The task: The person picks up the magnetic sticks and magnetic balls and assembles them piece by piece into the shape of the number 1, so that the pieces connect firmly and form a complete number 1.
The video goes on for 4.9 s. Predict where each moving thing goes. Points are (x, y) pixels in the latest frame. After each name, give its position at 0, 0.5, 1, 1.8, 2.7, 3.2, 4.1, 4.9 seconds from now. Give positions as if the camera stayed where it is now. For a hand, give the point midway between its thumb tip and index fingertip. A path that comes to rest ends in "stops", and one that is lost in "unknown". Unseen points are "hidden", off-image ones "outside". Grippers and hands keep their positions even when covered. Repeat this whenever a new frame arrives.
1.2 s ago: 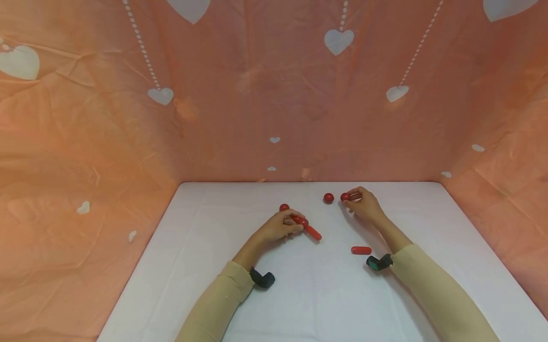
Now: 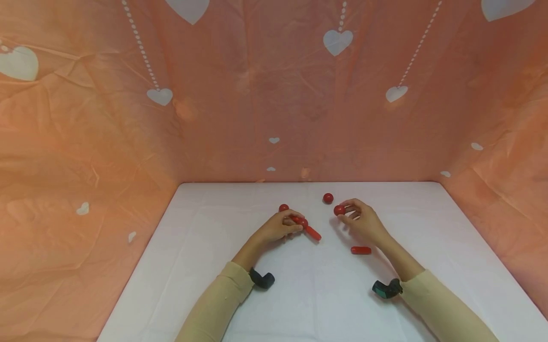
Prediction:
red magnetic ball: (339, 210) (336, 219) (335, 228) (331, 239) (325, 242) stops
right hand: (337, 212) (334, 222) (332, 231) (329, 243) (322, 246) (322, 245) (337, 236) (351, 244)

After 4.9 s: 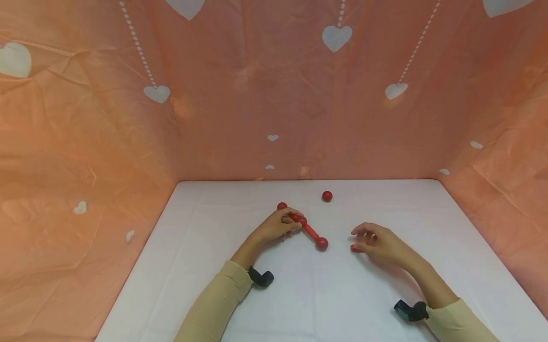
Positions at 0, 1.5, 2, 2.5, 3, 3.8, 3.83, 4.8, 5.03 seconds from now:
red magnetic stick: (358, 248) (360, 248) (356, 247) (351, 247) (347, 248) (341, 252) (341, 252) (336, 255) (336, 255)
right hand: (350, 242) (354, 251) (350, 251) (346, 251) (344, 252) (337, 256) (336, 256) (332, 260) (332, 260)

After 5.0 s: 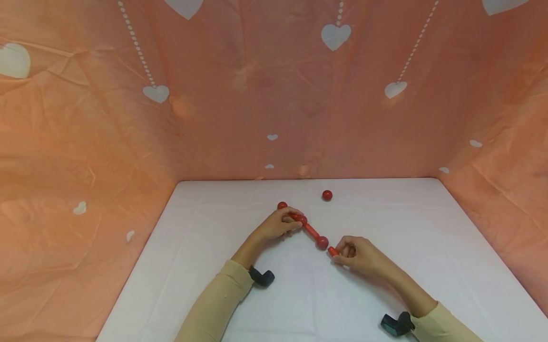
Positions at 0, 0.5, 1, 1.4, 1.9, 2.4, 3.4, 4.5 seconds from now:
right hand: (332, 259) (330, 258) (330, 257) (330, 256) (332, 248) (332, 231) (330, 200) (324, 194)

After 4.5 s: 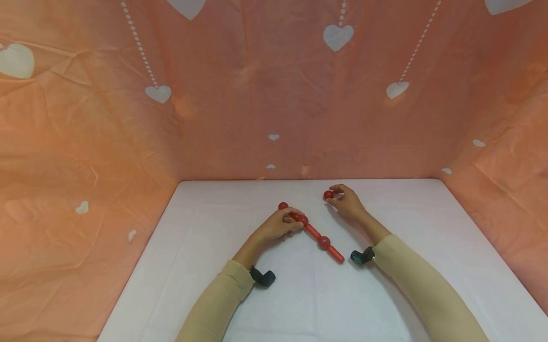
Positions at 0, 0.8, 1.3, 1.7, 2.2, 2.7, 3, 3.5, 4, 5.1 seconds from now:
red magnetic ball: (329, 196) (328, 196) (329, 196) (330, 196) (331, 198) (332, 201) (333, 203) (335, 205) (338, 211) (346, 233)
right hand: (326, 195) (326, 195) (326, 196) (327, 196) (328, 199) (330, 202) (331, 204) (333, 207) (336, 213) (343, 234)

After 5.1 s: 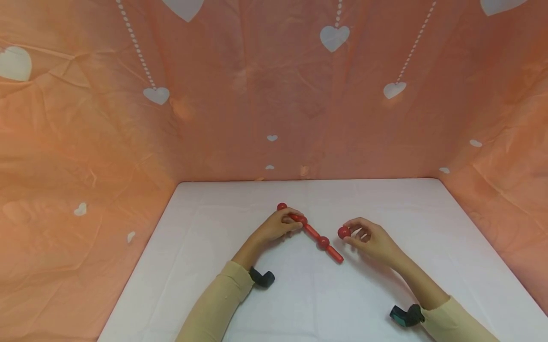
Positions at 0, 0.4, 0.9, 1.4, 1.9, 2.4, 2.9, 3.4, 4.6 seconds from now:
red magnetic ball: (344, 233) (347, 242) (350, 251) (352, 256) (352, 256) (352, 257) (352, 257) (351, 260) (347, 268)
left hand: (300, 222) (300, 222) (301, 222) (301, 222) (298, 224) (301, 225) (316, 237) (324, 250) (324, 254)
right hand: (342, 234) (345, 244) (348, 254) (349, 258) (350, 258) (349, 258) (349, 260) (349, 263) (345, 271)

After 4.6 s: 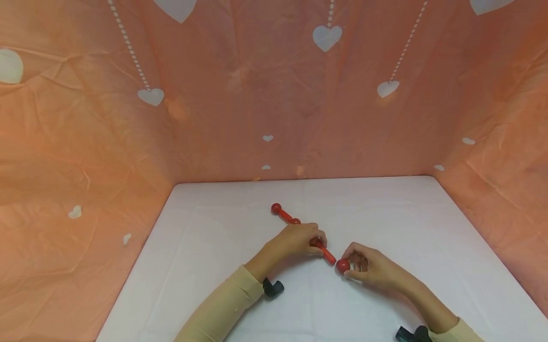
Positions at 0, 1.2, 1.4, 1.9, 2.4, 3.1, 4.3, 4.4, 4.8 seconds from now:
red magnetic ball-and-stick chain: (295, 222) (294, 224) (294, 224) (295, 223) (296, 223) (298, 221) (307, 220) stops
red magnetic stick: (328, 256) (328, 255) (328, 255) (328, 256) (326, 258) (318, 261) (308, 263) stops
red magnetic ball: (342, 266) (341, 267) (341, 267) (340, 268) (337, 271) (325, 277) (308, 279) stops
left hand: (320, 253) (309, 239) (307, 239) (312, 246) (311, 247) (307, 247) stops
right hand: (341, 269) (338, 269) (338, 270) (337, 271) (334, 275) (322, 280) (307, 284) stops

